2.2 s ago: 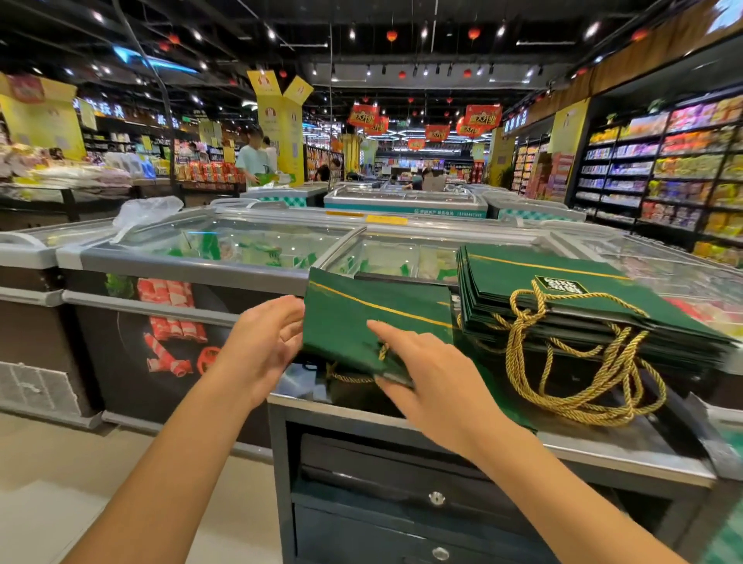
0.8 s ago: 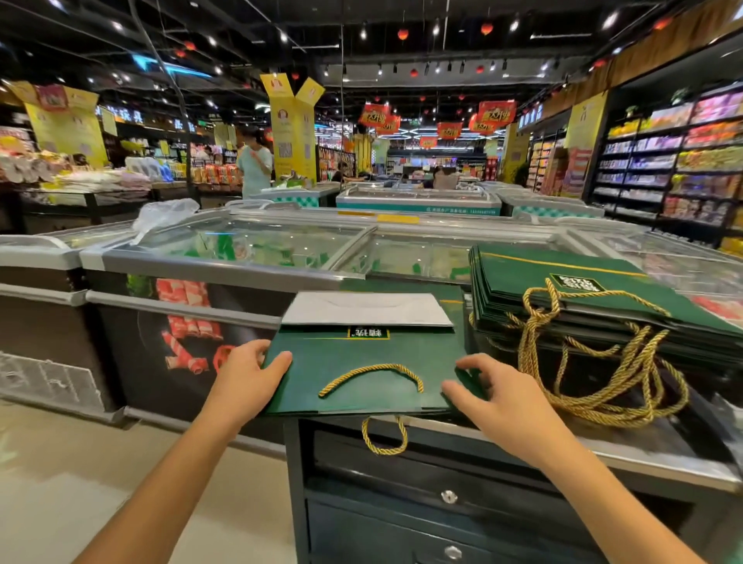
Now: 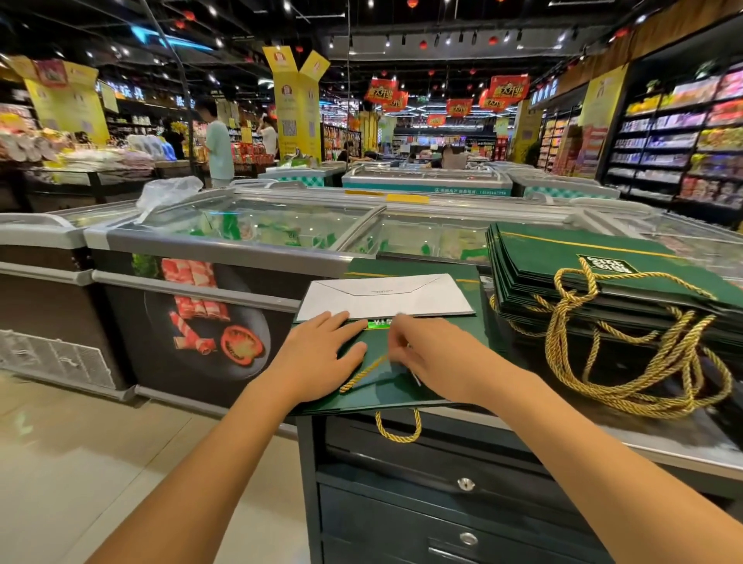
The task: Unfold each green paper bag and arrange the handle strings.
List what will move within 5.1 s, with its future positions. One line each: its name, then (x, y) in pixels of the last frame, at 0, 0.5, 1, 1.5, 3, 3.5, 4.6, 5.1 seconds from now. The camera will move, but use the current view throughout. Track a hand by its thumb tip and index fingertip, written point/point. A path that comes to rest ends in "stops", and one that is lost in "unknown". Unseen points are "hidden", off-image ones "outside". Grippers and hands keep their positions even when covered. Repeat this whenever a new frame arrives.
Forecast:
green paper bag with gold rope handles: (383, 340) (392, 350) (397, 346) (401, 344) (465, 194) (500, 186) (626, 256) (597, 259)
left hand: (364, 343)/(366, 317) (364, 341)/(371, 319) (367, 344)/(373, 321) (369, 345)/(371, 324) (405, 312)/(368, 267) (384, 227)/(375, 189) (556, 245)/(526, 229) (599, 245)/(583, 223)
right hand: (390, 350)/(395, 354) (393, 336)/(383, 335) (383, 279)/(378, 283) (400, 246)/(394, 246) (518, 214)/(514, 209) (613, 212)/(649, 164) (725, 280)/(730, 262) (603, 247)/(609, 234)

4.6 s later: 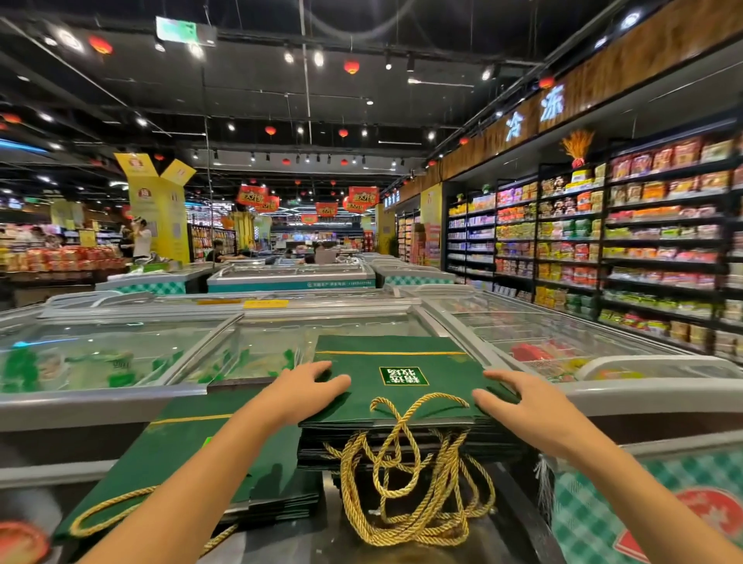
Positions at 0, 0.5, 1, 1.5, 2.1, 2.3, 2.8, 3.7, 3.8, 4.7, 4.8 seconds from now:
green paper bag with gold rope handles: (403, 379) (393, 377) (395, 396) (393, 388) (407, 379) stops
green paper bag with gold rope handles: (203, 448) (203, 448) (203, 448) (203, 448) (203, 448) (188, 461) (168, 476) outside outside outside outside
left hand: (352, 374)/(334, 355) (395, 362)/(386, 338) (395, 395)/(385, 369) (381, 382)/(378, 367) (168, 483)/(172, 449) (128, 532)/(141, 490) (95, 523)/(113, 509) outside/(173, 561) outside/(221, 546) outside outside
right hand: (471, 389)/(478, 367) (394, 366)/(407, 346) (394, 396)/(403, 369) (390, 387)/(404, 377) (200, 458)/(214, 432) (205, 512)/(234, 485) (220, 503)/(238, 497) outside outside outside outside

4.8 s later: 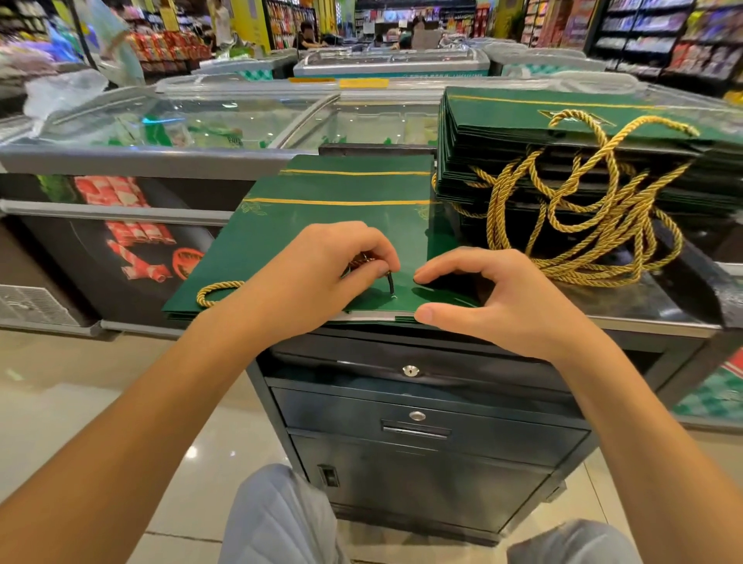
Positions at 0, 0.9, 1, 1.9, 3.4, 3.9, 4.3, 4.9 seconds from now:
left hand: (380, 267)/(395, 267) (383, 270)/(399, 271) (383, 270)/(397, 272) (388, 276)/(405, 270) (309, 283)/(317, 279) (316, 206)/(333, 201) (319, 115)/(335, 118) (312, 60)/(329, 49)
right hand: (423, 310)/(418, 283) (422, 309)/(417, 281) (422, 310)/(417, 282) (433, 283)/(446, 269) (407, 261)/(390, 243) (410, 263)/(384, 247) stops

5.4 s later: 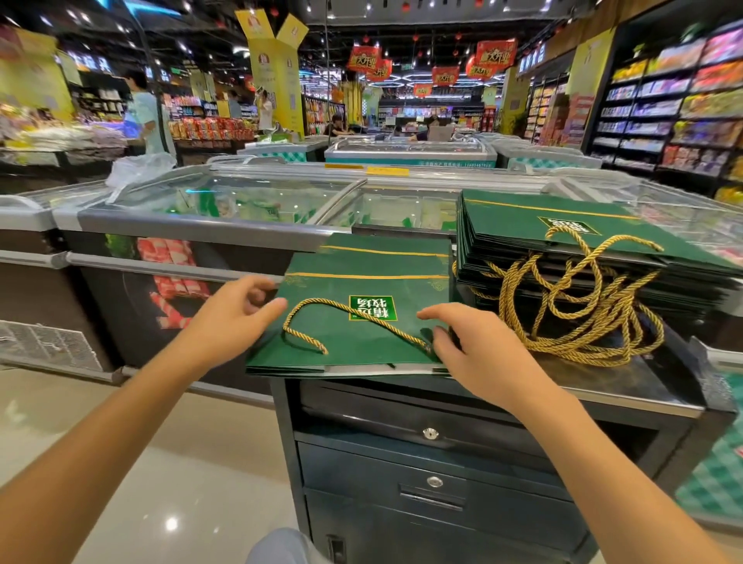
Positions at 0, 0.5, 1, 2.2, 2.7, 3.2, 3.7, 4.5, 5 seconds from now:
green paper bag with gold rope handles: (367, 314) (368, 308) (412, 215) (352, 311) (354, 310) (360, 313) (364, 310) (350, 309) (354, 243)
left hand: (285, 301)/(279, 288) (262, 316)/(266, 301) (323, 290)/(334, 300) (277, 306)/(266, 283) (317, 307)/(331, 291) (321, 309)/(335, 291) (323, 309)/(338, 294) (272, 311)/(260, 297) (273, 244)/(283, 243)
right hand: (431, 327)/(416, 308) (323, 349)/(315, 293) (445, 172)/(432, 160) (421, 316)/(441, 309) (349, 321)/(350, 324) (340, 290)/(338, 293) (337, 203)/(338, 214) (338, 330)/(330, 274) (353, 267)/(331, 217)

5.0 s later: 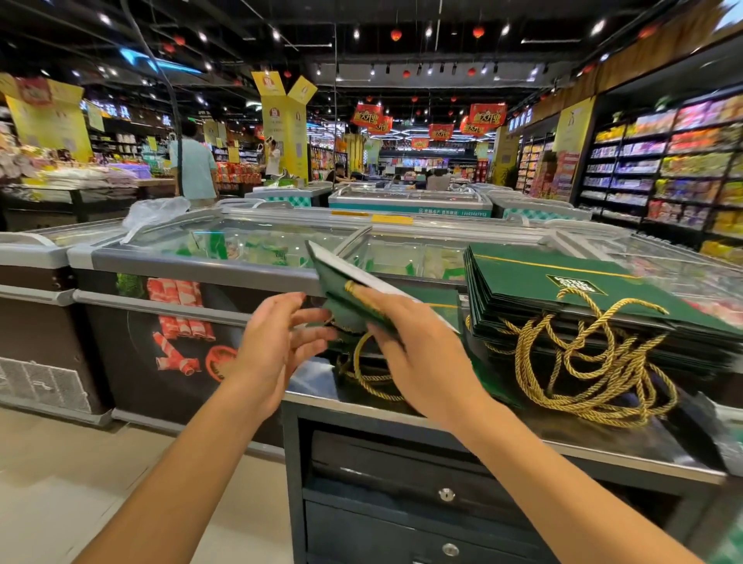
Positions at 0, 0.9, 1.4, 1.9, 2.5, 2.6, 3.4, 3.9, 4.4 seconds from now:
green paper bag with gold rope handles: (377, 300) (388, 245) (517, 213) (577, 271) (570, 280) (571, 282) (560, 304) (569, 283) (569, 283)
left hand: (301, 299)/(309, 297) (314, 307)/(293, 260) (456, 234)/(429, 189) (528, 265)/(503, 239) (564, 253)/(547, 237) (566, 272)/(550, 255) (555, 302)/(545, 277) (499, 258)/(496, 257) (340, 327)/(345, 309)
right hand: (378, 324)/(360, 278) (489, 262)/(526, 224) (594, 232)/(617, 200) (657, 281)/(668, 268) (594, 263)/(599, 254) (583, 274)/(587, 262) (577, 303)/(577, 282) (553, 267)/(557, 269) (396, 325)/(396, 315)

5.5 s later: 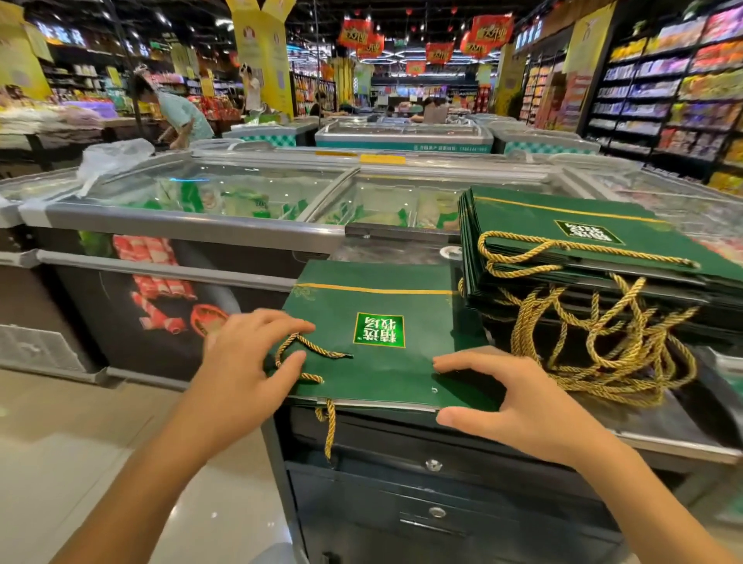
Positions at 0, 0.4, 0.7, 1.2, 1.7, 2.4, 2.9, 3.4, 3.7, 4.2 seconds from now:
left hand: (314, 350)/(324, 332) (344, 352)/(348, 354) (410, 361)/(421, 366) (424, 373)/(437, 378) (423, 371)/(440, 379) (428, 371)/(450, 368) (437, 366)/(446, 363) (436, 350)/(446, 360) (436, 355)/(452, 359) (435, 389)/(451, 364)
right hand: (442, 419)/(432, 370) (453, 413)/(442, 373) (457, 410)/(446, 373) (458, 409)/(451, 377) (459, 403)/(452, 376) (463, 391)/(455, 383) (468, 380)/(478, 366) (434, 378)/(444, 375) (440, 371)/(442, 377) (477, 454)/(490, 461)

